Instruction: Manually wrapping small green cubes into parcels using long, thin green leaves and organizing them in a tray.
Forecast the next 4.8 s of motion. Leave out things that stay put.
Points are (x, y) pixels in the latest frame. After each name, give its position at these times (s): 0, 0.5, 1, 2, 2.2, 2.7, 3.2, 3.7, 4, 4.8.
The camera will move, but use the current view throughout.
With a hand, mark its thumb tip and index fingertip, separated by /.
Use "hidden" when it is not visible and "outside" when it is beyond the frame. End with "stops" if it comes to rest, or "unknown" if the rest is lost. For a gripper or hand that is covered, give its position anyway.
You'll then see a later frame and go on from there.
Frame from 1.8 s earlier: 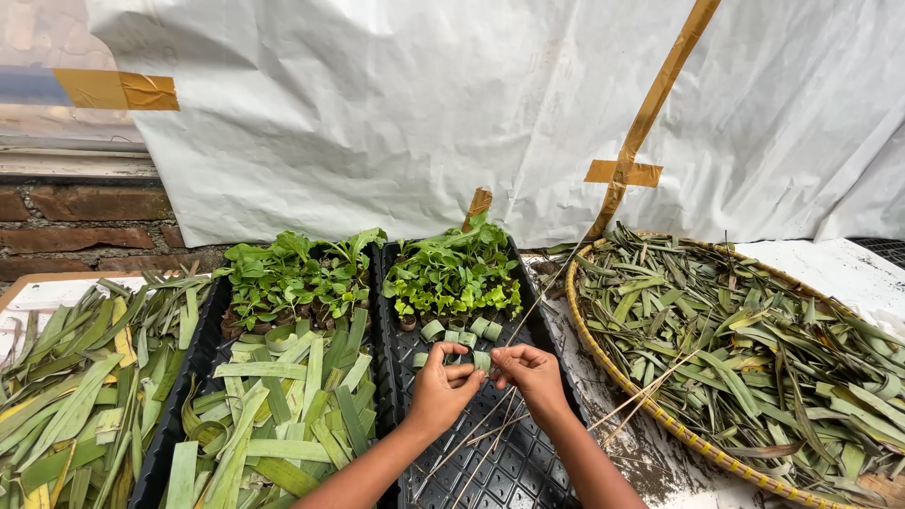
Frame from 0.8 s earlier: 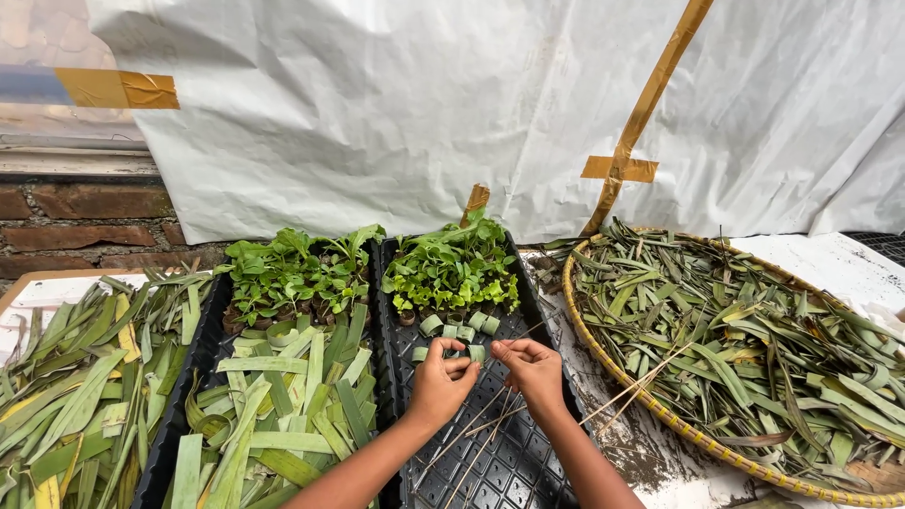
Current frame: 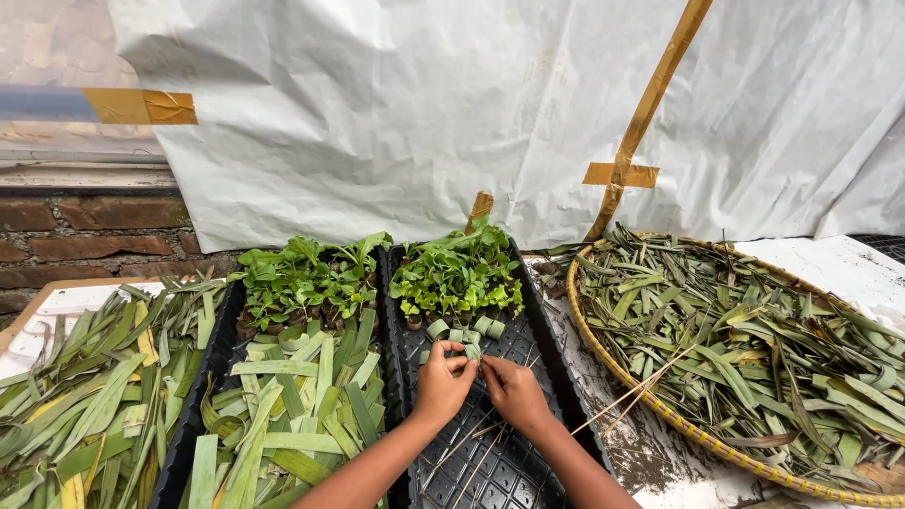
rolled green leaf ring: (472, 351) (456, 340) (443, 349) (443, 349) (443, 349) (443, 349) (443, 349) hidden hidden hidden
green leaf strip: hidden hidden hidden hidden hidden hidden (330, 344) (458, 347) (465, 339) (471, 335)
long thin wooden stick: (523, 370) (528, 368) (522, 370) (523, 363) (525, 366) (527, 371) (527, 366) (527, 345) (523, 349) (525, 358)
left hand: (476, 362)/(462, 352) (455, 352)/(449, 338) (401, 336)/(404, 330) (314, 395)/(307, 346) (314, 382)/(302, 337) (348, 382)/(346, 351) (336, 369)/(333, 328) (454, 357)/(448, 322) (463, 349)/(456, 313) (462, 345)/(452, 320)
right hand: (482, 369)/(478, 360) (495, 361)/(492, 347) (494, 363)/(487, 353) (488, 372)/(482, 364) (488, 372)/(480, 367) (490, 373)/(481, 368) (491, 367)/(484, 361) (482, 350)/(483, 317) (480, 335)/(474, 329) (477, 350)/(478, 354)

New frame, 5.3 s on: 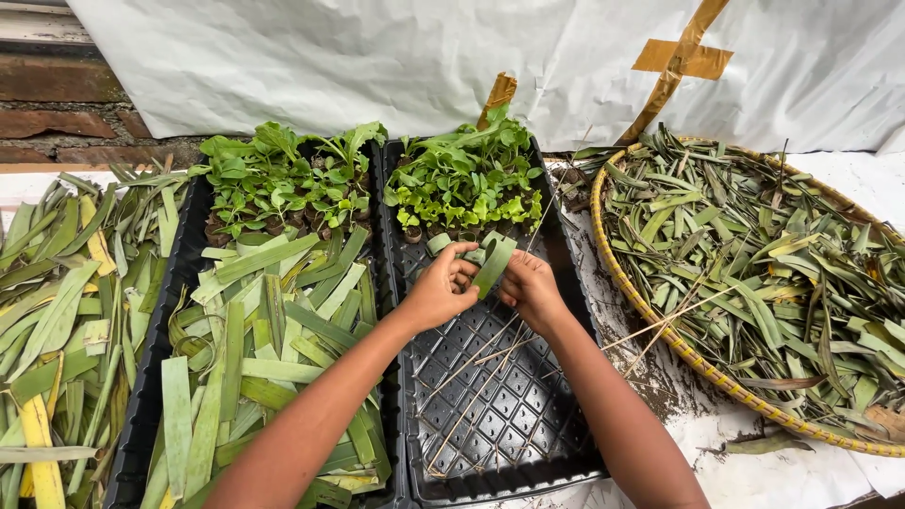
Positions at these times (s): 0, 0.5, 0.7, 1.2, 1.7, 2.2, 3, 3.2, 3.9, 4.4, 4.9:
green leaf strip: (493, 263) (466, 248) (463, 248) (477, 249) (494, 275) (501, 275) (483, 281) (482, 274) stops
long thin wooden stick: (534, 236) (519, 206) (537, 202) (529, 235) (542, 210) (543, 240) (556, 220) (553, 216) (555, 222) stops
left hand: (473, 289)/(473, 245) (462, 254)/(444, 224) (461, 253)/(440, 221) (472, 266)/(453, 229) (477, 283)/(483, 246) (473, 274)/(487, 264) (471, 272)/(475, 259) (469, 270)/(467, 255) (488, 286)/(469, 232) (466, 264)/(451, 225) (471, 263)/(453, 231)
right hand: (502, 252)/(504, 261) (483, 276)/(482, 284) (488, 276)/(481, 265) (482, 275)/(478, 281) (489, 274)/(497, 288) (513, 244)/(492, 267) (481, 275)/(489, 275) (478, 283)/(484, 276) (489, 273)/(490, 274) (484, 282)/(488, 279) (480, 286)/(488, 289)

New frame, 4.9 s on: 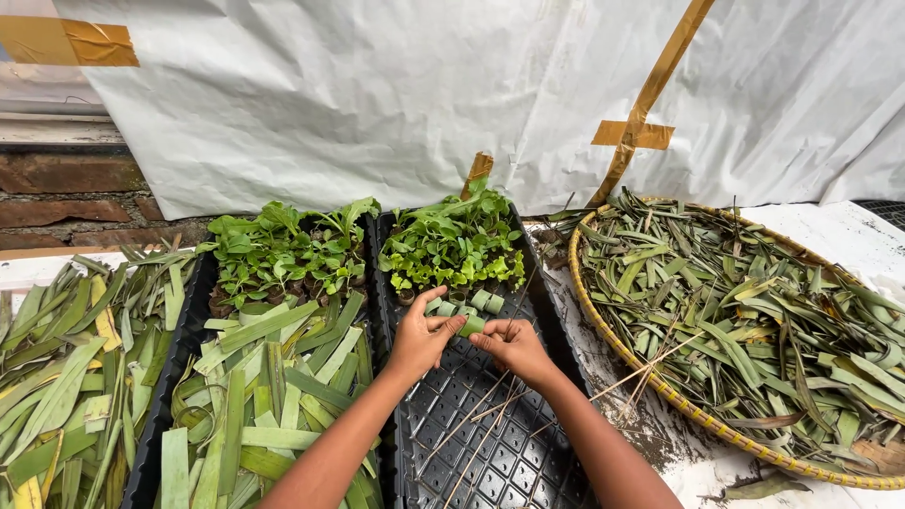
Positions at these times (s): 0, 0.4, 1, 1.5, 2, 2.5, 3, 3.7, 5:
long thin wooden stick: (533, 277) (540, 286) (520, 287) (518, 300) (522, 302) (516, 300) (520, 292) (535, 283) (541, 289)
left hand: (461, 317)/(443, 288) (466, 337)/(451, 292) (452, 330)/(435, 297) (452, 325)/(422, 308) (462, 327)/(430, 305) (461, 315)/(438, 304) (466, 330)/(448, 296) (460, 330)/(451, 294) (468, 330)/(447, 287)
right hand: (470, 338)/(478, 341) (481, 323)/(477, 326) (474, 344)/(472, 344) (467, 349)/(472, 349) (468, 345)/(473, 343) (467, 338)/(470, 330) (472, 325)/(477, 327) stops

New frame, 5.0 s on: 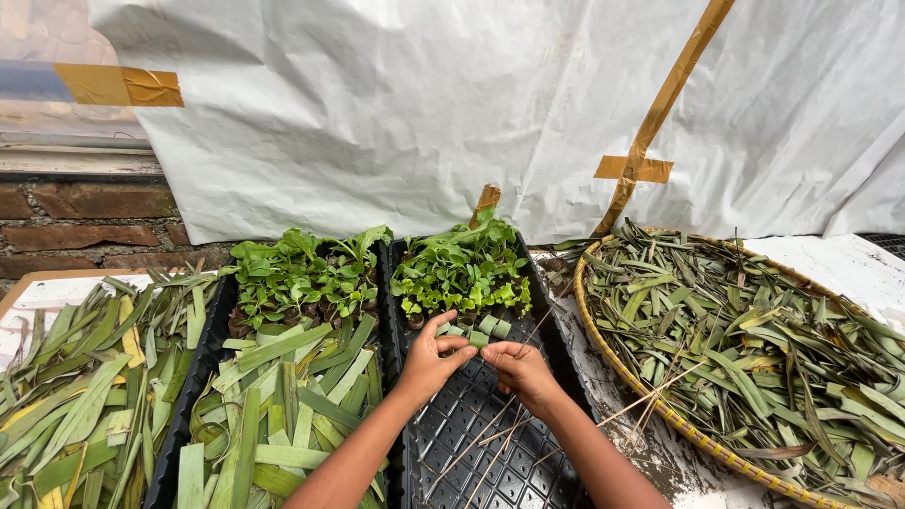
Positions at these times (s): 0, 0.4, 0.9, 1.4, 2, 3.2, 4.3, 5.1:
green leaf strip: (478, 341) (480, 345) (481, 344) (480, 346) (479, 353) (483, 373) (475, 349) (481, 359)
left hand: (476, 353)/(455, 311) (473, 351)/(460, 312) (475, 352)/(465, 315) (471, 346)/(456, 314) (472, 356)/(459, 316) (479, 373)/(475, 329) (471, 352)/(463, 316) (476, 362)/(471, 320)
right hand: (483, 352)/(483, 352) (484, 348)/(484, 349) (486, 349)/(486, 349) (481, 356)/(486, 355) (480, 355)/(482, 354) (486, 375)/(482, 365) (491, 352)/(475, 344) (490, 368)/(479, 348)

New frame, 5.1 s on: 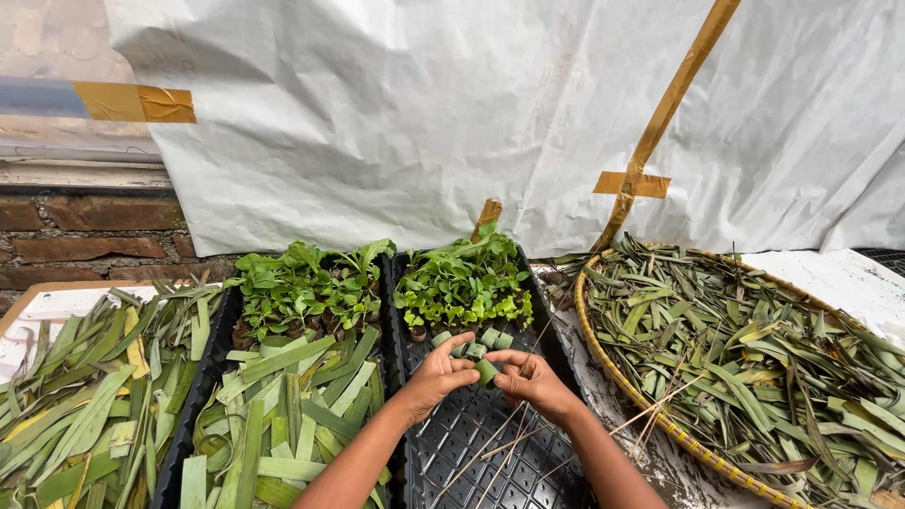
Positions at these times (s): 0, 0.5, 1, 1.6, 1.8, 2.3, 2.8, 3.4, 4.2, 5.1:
green leaf strip: (485, 372) (479, 354) (479, 353) (476, 354) (480, 353) (476, 362) (476, 354) (479, 354) (474, 354) (472, 349)
long thin wooden stick: (546, 328) (544, 347) (547, 343) (534, 348) (537, 348) (531, 343) (538, 336) (543, 330) (558, 364) (554, 394)
left hand: (480, 375)/(475, 333) (474, 358)/(459, 325) (477, 363)/(462, 323) (472, 360)/(456, 324) (475, 365)/(459, 323) (471, 357)/(461, 327) (474, 360)/(463, 328) (483, 370)/(469, 326) (475, 362)/(457, 326) (471, 356)/(450, 326)
right hand: (494, 381)/(483, 361) (483, 374)/(485, 366) (485, 364)/(484, 365) (481, 369)/(480, 368) (480, 367)/(480, 370) (478, 372)/(478, 380) (484, 366)/(480, 365) (489, 358)/(486, 369) (506, 354)/(494, 338) (485, 367)/(484, 359)

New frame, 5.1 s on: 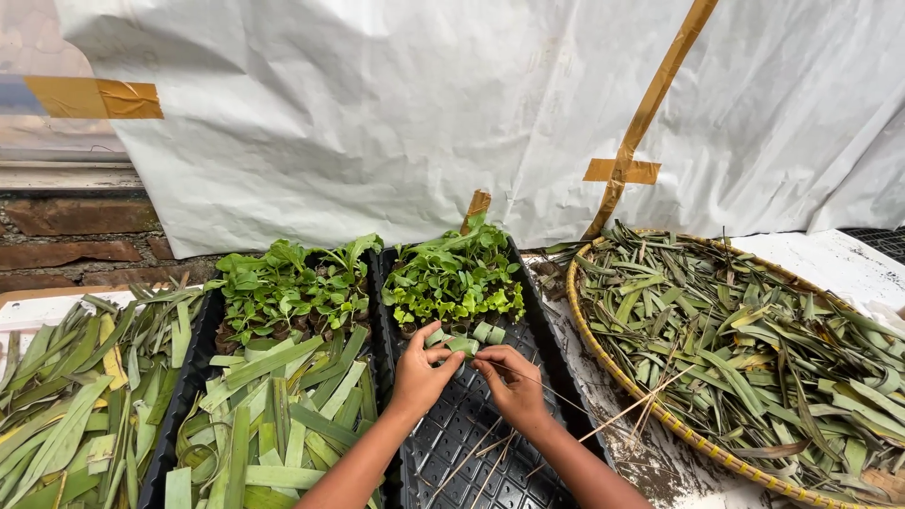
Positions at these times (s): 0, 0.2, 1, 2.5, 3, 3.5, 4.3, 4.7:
green leaf strip: (462, 346) (466, 347) (468, 350) (480, 354) stops
long thin wooden stick: (547, 390) (548, 400) (548, 371) (532, 333) stops
left hand: (462, 354)/(440, 323) (463, 354)/(435, 319) (471, 360)/(442, 318) (473, 369)/(460, 317) (444, 341)/(460, 326) (434, 334)/(444, 326) (450, 344)/(457, 342) (450, 347)/(459, 346)
right hand: (476, 365)/(475, 357) (478, 364)/(477, 356) (497, 348)/(484, 343) (483, 359)/(480, 361) (492, 352)/(492, 359) stops

